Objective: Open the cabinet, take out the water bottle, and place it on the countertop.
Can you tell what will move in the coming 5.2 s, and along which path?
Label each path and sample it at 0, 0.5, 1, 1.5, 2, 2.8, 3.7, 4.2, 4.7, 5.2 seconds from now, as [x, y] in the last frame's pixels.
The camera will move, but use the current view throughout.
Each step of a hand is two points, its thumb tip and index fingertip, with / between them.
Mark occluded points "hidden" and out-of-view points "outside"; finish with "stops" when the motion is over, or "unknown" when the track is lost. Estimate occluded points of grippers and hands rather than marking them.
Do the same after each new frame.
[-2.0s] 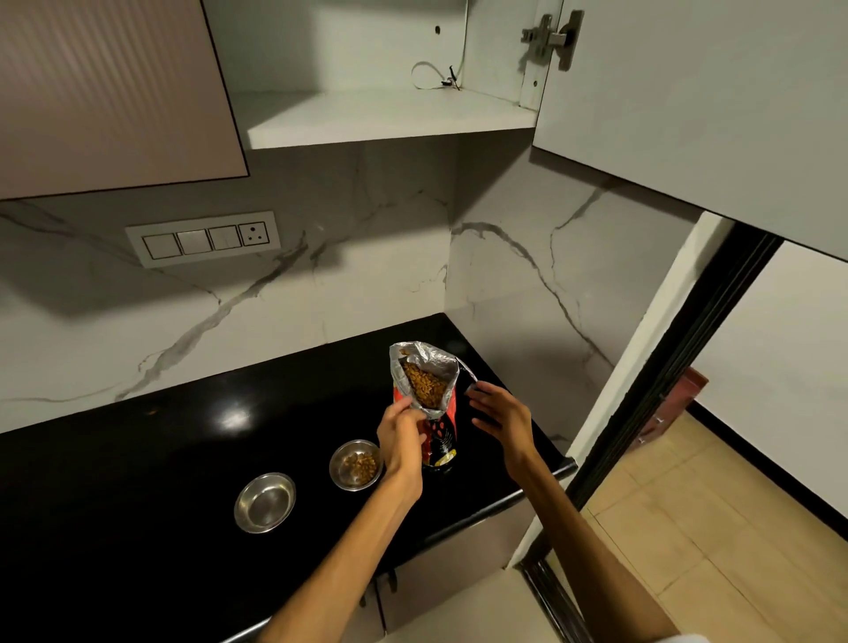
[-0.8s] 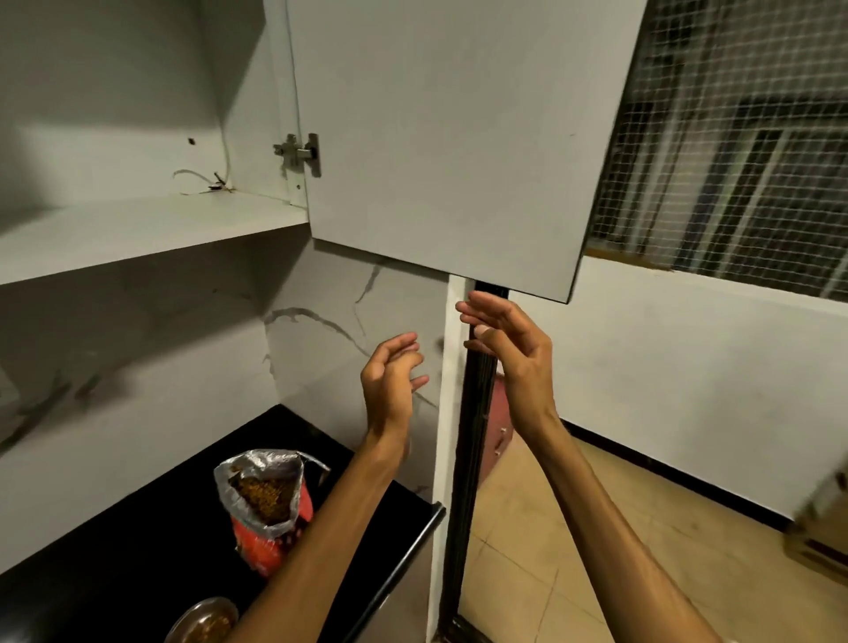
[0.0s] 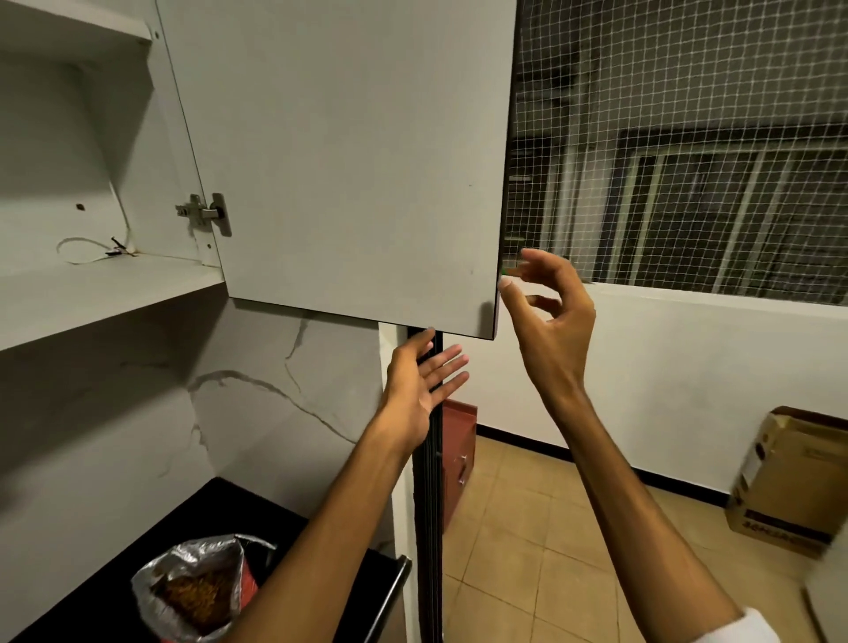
brown cabinet door, right-hinged: [351, 159] [340, 153] [305, 160] [187, 155] outside outside outside outside outside outside
left hand: [436, 333]/[437, 342] [451, 323]/[456, 324] [408, 347]/[428, 353] [288, 389]/[252, 356] [60, 445]/[108, 432] outside outside outside outside outside
right hand: [507, 278]/[526, 253] [479, 275]/[514, 224] [436, 273]/[485, 191] [272, 309]/[325, 188] outside outside outside outside outside outside

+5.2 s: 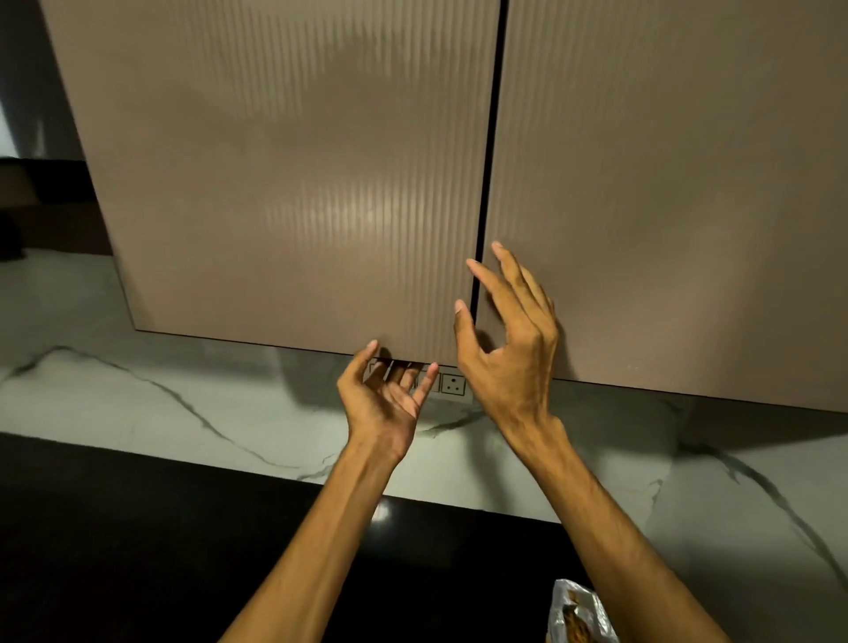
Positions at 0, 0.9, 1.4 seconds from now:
brown cabinet door, left-hinged: [278, 175] [259, 162] [124, 165]
left hand: [389, 345]/[396, 349] [353, 382]/[375, 384] [236, 449]/[282, 447]
right hand: [465, 303]/[486, 258] [407, 308]/[454, 234] [241, 373]/[277, 269]

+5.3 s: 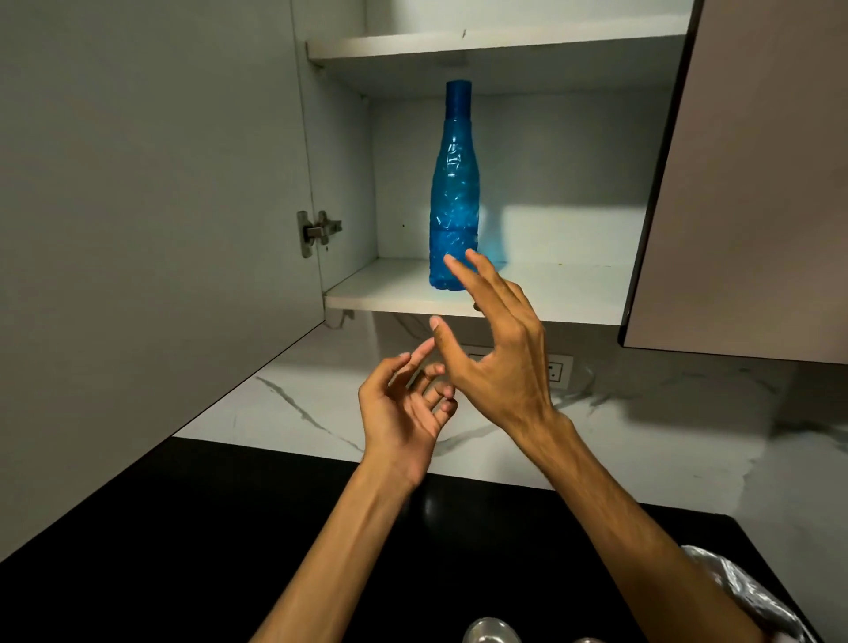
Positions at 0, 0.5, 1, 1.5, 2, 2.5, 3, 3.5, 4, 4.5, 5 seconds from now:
blue water bottle: [454, 196] [454, 196] [458, 191] [459, 190] [474, 179] [458, 207] [405, 334] [392, 450] [410, 531] [416, 587] [420, 602]
left hand: [418, 356]/[446, 346] [433, 299]/[442, 288] [457, 264]/[421, 231] [465, 259]/[432, 234] [478, 262]/[442, 233] [472, 315]/[423, 273] [424, 450]/[374, 393] [407, 564]/[367, 499] [428, 635]/[392, 578] outside/[399, 629] outside/[404, 638]
right hand: [438, 318]/[459, 254] [461, 244]/[497, 205] [425, 213]/[476, 187] [431, 214]/[474, 190] [445, 210]/[491, 179] [418, 252]/[477, 210] [362, 383]/[428, 329] [351, 500]/[416, 434] [374, 588]/[424, 522] outside/[425, 579] outside/[429, 588]

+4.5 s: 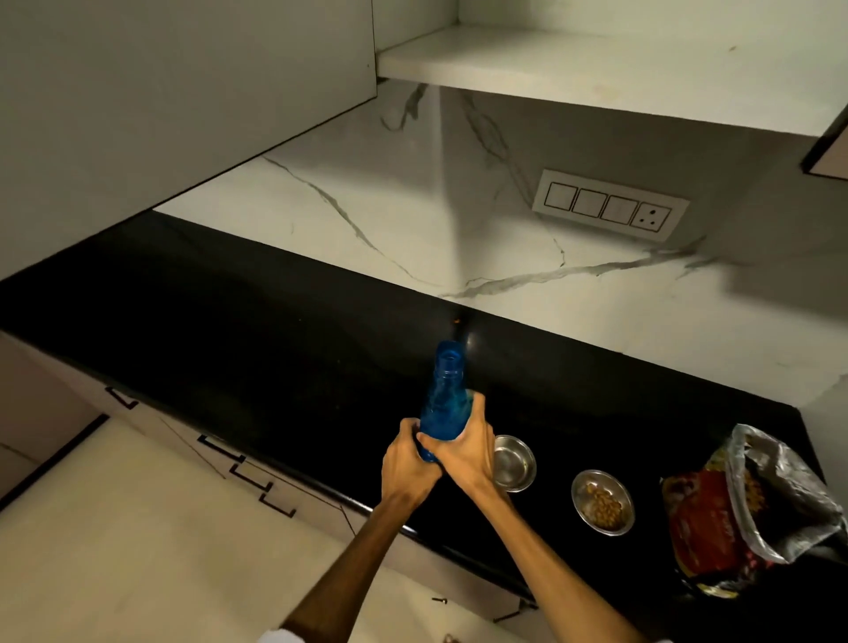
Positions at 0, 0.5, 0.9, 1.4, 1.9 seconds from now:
blue water bottle: [447, 400] [449, 413] [449, 415] [453, 417] [449, 428]
right hand: [414, 438]/[456, 396] [425, 448]/[459, 404] [426, 452]/[459, 404] [428, 456]/[463, 404] [429, 450]/[475, 410]

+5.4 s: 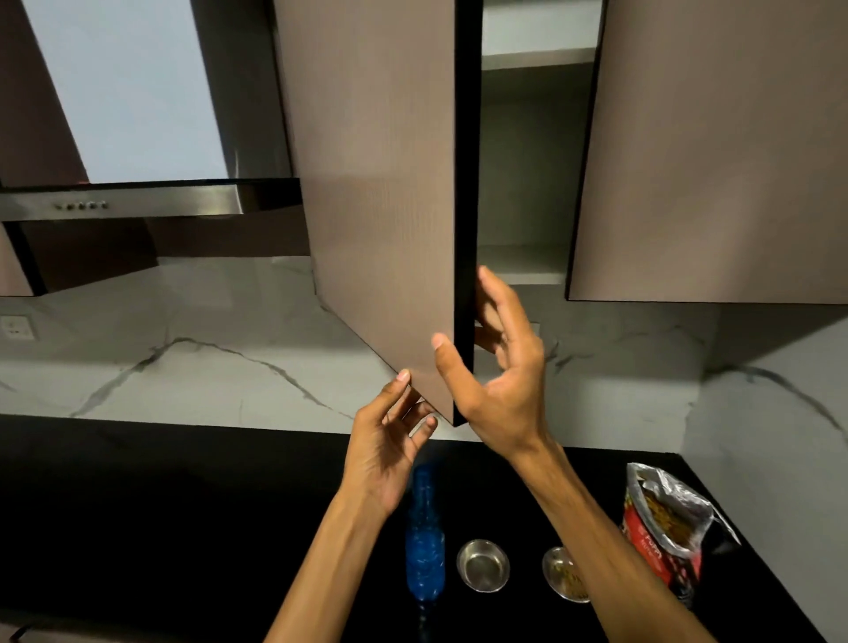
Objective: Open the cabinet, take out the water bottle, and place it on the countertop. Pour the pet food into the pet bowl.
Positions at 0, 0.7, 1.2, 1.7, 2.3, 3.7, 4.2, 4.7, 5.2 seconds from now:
brown cabinet door, left-hinged: [378, 186] [415, 177] [409, 187] [401, 190] [401, 190] [455, 260] stops
left hand: [407, 371]/[417, 373] [504, 336]/[508, 340] [520, 311]/[517, 317] [520, 299]/[518, 305] [516, 301]/[512, 307] [561, 379]/[563, 396] [595, 456]/[585, 469] [616, 517]/[607, 514] [622, 529]/[619, 524]
right hand: [439, 331]/[484, 259] [547, 293]/[588, 246] [558, 265]/[579, 232] [555, 256]/[576, 223] [556, 256]/[573, 223] [594, 385]/[606, 355] [640, 456]/[652, 426] [693, 515]/[706, 486] [714, 518]/[720, 495]

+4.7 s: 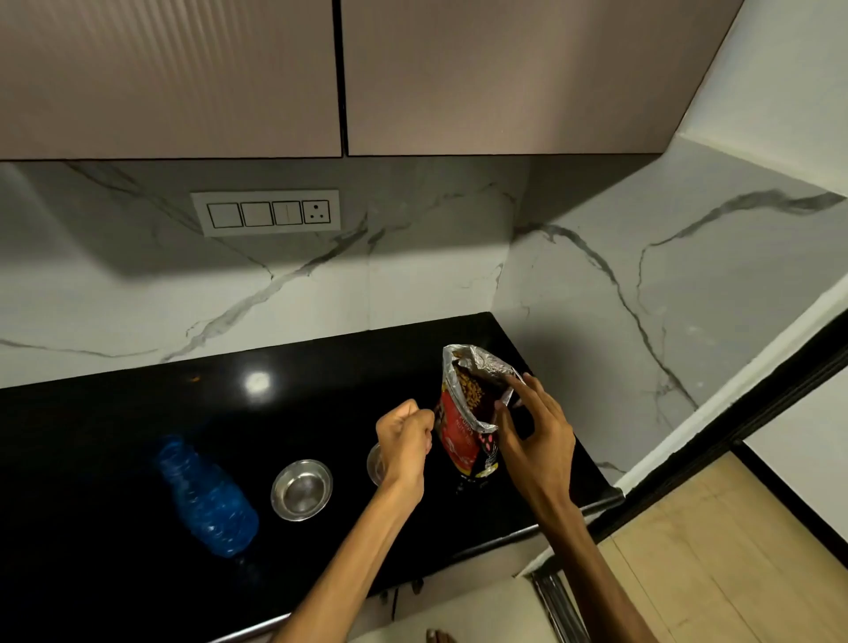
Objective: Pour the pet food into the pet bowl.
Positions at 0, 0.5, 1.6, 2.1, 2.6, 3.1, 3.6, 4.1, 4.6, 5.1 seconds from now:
red pet food bag: [472, 411] [472, 411] [479, 399] [473, 404] [471, 401] [478, 400] [483, 419] [478, 443] [471, 458] [468, 467]
left hand: [427, 426]/[416, 434] [436, 426]/[433, 425] [453, 382]/[462, 383] [456, 386]/[474, 388] [448, 391]/[464, 385] [452, 396]/[475, 387] [446, 415]/[471, 403] [433, 444]/[457, 442] [429, 447]/[460, 434] [424, 461]/[463, 441]
right hand: [499, 409]/[512, 375] [516, 395]/[522, 371] [501, 382]/[492, 373] [495, 392]/[479, 395] [489, 382]/[474, 390] [496, 381]/[481, 381] [489, 385]/[475, 391] [467, 408]/[459, 408] [449, 434]/[450, 419] [443, 439]/[444, 421]

